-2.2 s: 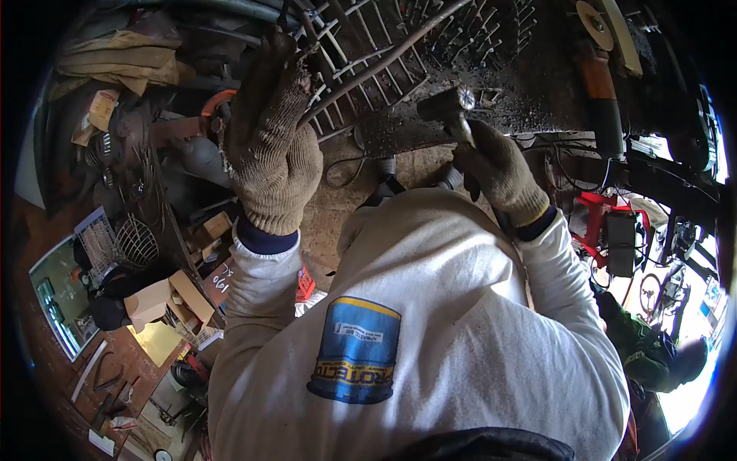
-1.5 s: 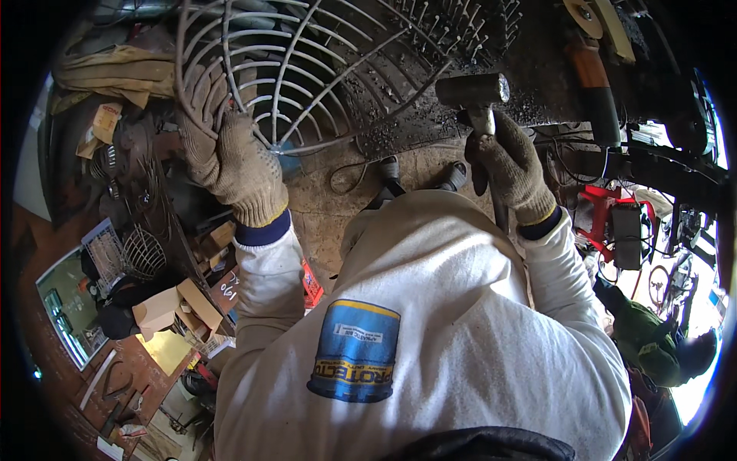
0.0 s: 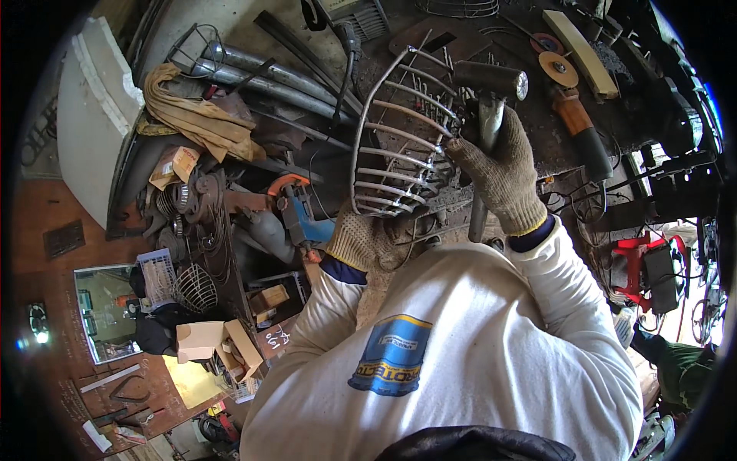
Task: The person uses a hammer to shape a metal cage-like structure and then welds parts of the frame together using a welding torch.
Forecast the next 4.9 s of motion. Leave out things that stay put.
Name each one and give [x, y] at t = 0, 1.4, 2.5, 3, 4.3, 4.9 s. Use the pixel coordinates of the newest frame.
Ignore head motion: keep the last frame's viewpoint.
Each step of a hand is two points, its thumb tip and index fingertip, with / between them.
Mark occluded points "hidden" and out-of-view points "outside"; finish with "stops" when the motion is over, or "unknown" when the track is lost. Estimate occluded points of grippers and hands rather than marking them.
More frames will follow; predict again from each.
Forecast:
curved metal wire cage: [405, 136] [368, 164] [379, 155] [384, 153] [379, 156] [346, 165]
steel hammer with metal handle: [489, 124] [481, 203] [458, 168] [436, 197] [442, 185] [480, 166]
left hand: [361, 183]/[402, 172] [331, 189]/[310, 165] [354, 173]/[337, 145] [350, 173]/[340, 142] [339, 176]/[326, 148] [294, 195]/[284, 176]
right hand: [453, 145]/[471, 112] [474, 216]/[476, 204] [441, 184]/[447, 173] [432, 205]/[433, 193] [436, 198]/[444, 189] [477, 171]/[481, 149]

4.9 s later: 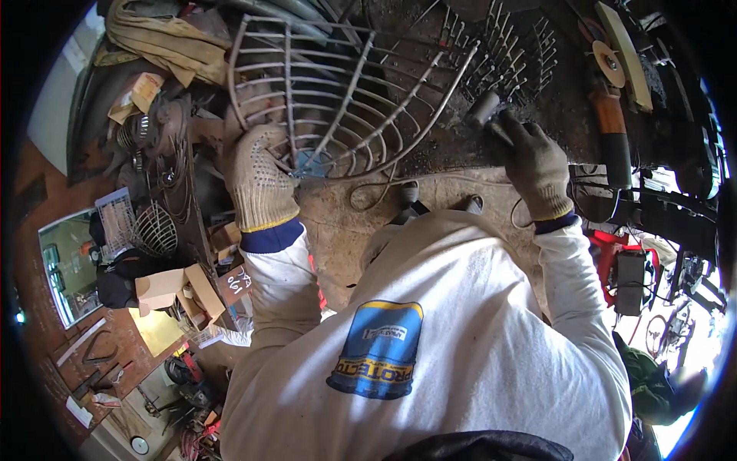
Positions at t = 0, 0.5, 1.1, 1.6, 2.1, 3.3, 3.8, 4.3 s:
curved metal wire cage: [340, 98] [429, 133] [459, 130] [455, 132] [441, 100] [343, 58] [367, 77] [351, 96]
steel hammer with metal handle: [500, 131] hidden hidden hidden hidden [544, 158] [544, 158] [517, 142]
left hand: [269, 130]/[258, 105] [341, 136]/[357, 121] [411, 119]/[417, 126] [412, 111]/[420, 110] [293, 111]/[330, 85] [335, 149]/[312, 136] [311, 150]/[248, 105] [286, 142]/[258, 108]
right hand: [497, 137]/[507, 113] [558, 122]/[535, 56] [525, 74]/[508, 65] [507, 70]/[490, 64] [530, 51]/[505, 48] [524, 145]/[491, 106] [465, 125]/[465, 110] [496, 133]/[501, 114]

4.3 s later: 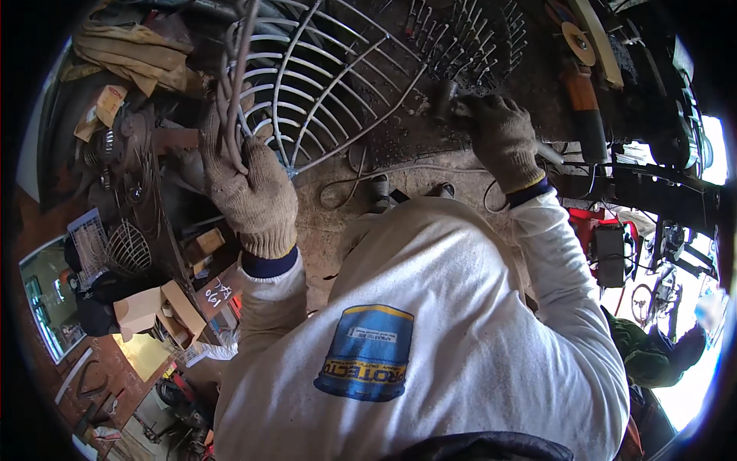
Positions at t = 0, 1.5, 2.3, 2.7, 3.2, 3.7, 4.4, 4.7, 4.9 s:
curved metal wire cage: [317, 86] [339, 69] [362, 61] [366, 67] [365, 63] [349, 71] [378, 114] [415, 114] [425, 108]
steel hammer with metal handle: [489, 124] [402, 109] [412, 103] [425, 114] [431, 104] [462, 115] hidden hidden hidden
left hand: [251, 140]/[219, 106] [297, 63]/outside [294, 71]/[288, 24] [300, 79]/[294, 27] [286, 93]/[297, 17] [272, 90]/[265, 51] [284, 103]/[313, 101] [300, 80]/[303, 66] [388, 91]/[391, 91]
right hand: [467, 117]/[470, 98] [398, 119]/[400, 93] [411, 116]/[410, 92] [420, 135]/[422, 119] [419, 122]/[425, 106] [455, 128]/[466, 115] [511, 58]/[463, 36] [490, 57]/[466, 58] [491, 45]/[466, 51]

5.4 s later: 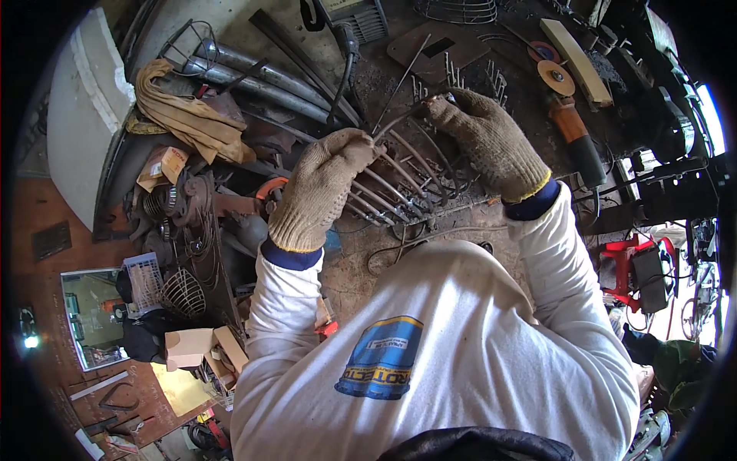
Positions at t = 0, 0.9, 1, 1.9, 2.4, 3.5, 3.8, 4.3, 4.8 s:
curved metal wire cage: [405, 167] [413, 124] [417, 128] [441, 145] [454, 142] [436, 181] [420, 186] [422, 183] [428, 178]
left hand: [361, 154]/[370, 148] [342, 165]/[336, 148] [348, 171]/[341, 152] [383, 180]/[367, 156] [392, 171]/[395, 140] [376, 166]/[377, 141] [357, 164]/[359, 121] [331, 156]/[339, 130] [345, 156]/[353, 169]
right hand: [430, 107]/[428, 116] [499, 146]/[472, 137] [494, 154]/[472, 150] [509, 161]/[485, 148] [484, 175]/[489, 151] [492, 158]/[473, 147] [493, 157]/[469, 153] [508, 162]/[480, 148] [503, 163]/[486, 158]

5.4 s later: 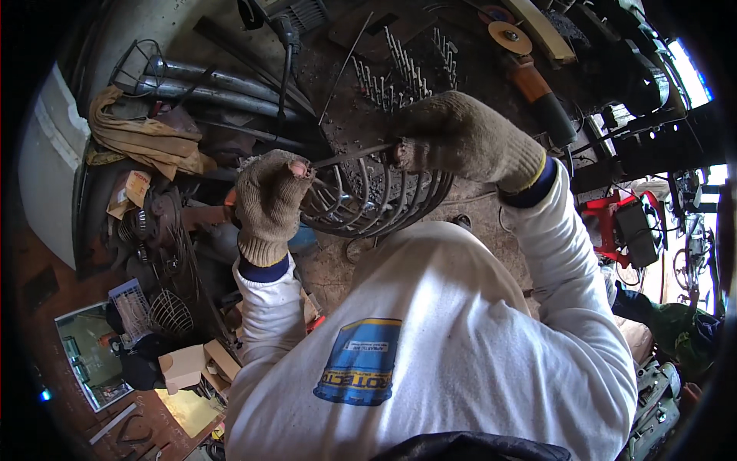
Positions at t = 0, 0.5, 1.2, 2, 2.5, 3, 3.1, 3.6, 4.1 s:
curved metal wire cage: [374, 190] [371, 183] [358, 168] [337, 168] [338, 152] [331, 134] [325, 132] [316, 131] [311, 136]
left hand: [304, 165]/[301, 170] [268, 155]/[280, 165] [245, 141]/[268, 154] [251, 143]/[268, 156] [240, 127]/[264, 133] [244, 135]/[262, 129] [241, 133]/[261, 126] [242, 135]/[257, 127] [210, 150]/[236, 153]
right hand: [402, 153]/[384, 141] [424, 123]/[398, 119] [438, 109]/[419, 97] [381, 173]/[359, 137] [434, 143]/[434, 107] [505, 136]/[508, 115] [548, 107]/[548, 85] unknown

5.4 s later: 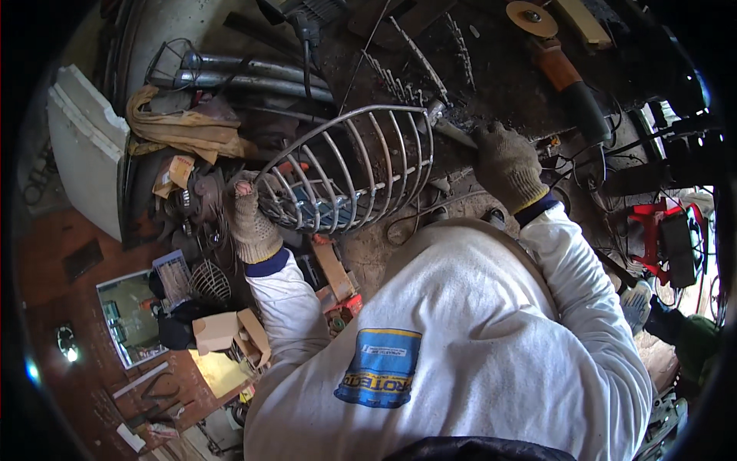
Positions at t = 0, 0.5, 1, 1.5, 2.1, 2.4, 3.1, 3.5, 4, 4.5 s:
curved metal wire cage: [348, 171] [345, 171] [341, 166] [326, 165] [340, 163] [347, 163] [351, 158] [343, 152] [343, 160] [333, 155]
steel hammer with metal handle: [463, 137] [480, 149] [465, 159] [457, 161] [434, 169] [457, 169] [430, 159] [444, 145] [421, 156] [457, 151]
left hand: [237, 192]/[248, 172] [257, 188]/[259, 178] [260, 172]/[268, 173] [245, 170]/[252, 163] [314, 146]/[289, 163] [327, 151]/[302, 162] [327, 152]/[308, 162] [322, 145]/[302, 160] [319, 158]/[299, 170] [296, 153]/[278, 174]
right hand: [482, 151]/[483, 139] [474, 174]/[479, 149] [443, 175]/[452, 152] [441, 172]/[450, 150] [436, 188]/[430, 148] [439, 186]/[445, 137] [433, 182]/[438, 146] [442, 172]/[450, 143] [424, 178]/[427, 145] [446, 170]/[454, 146]

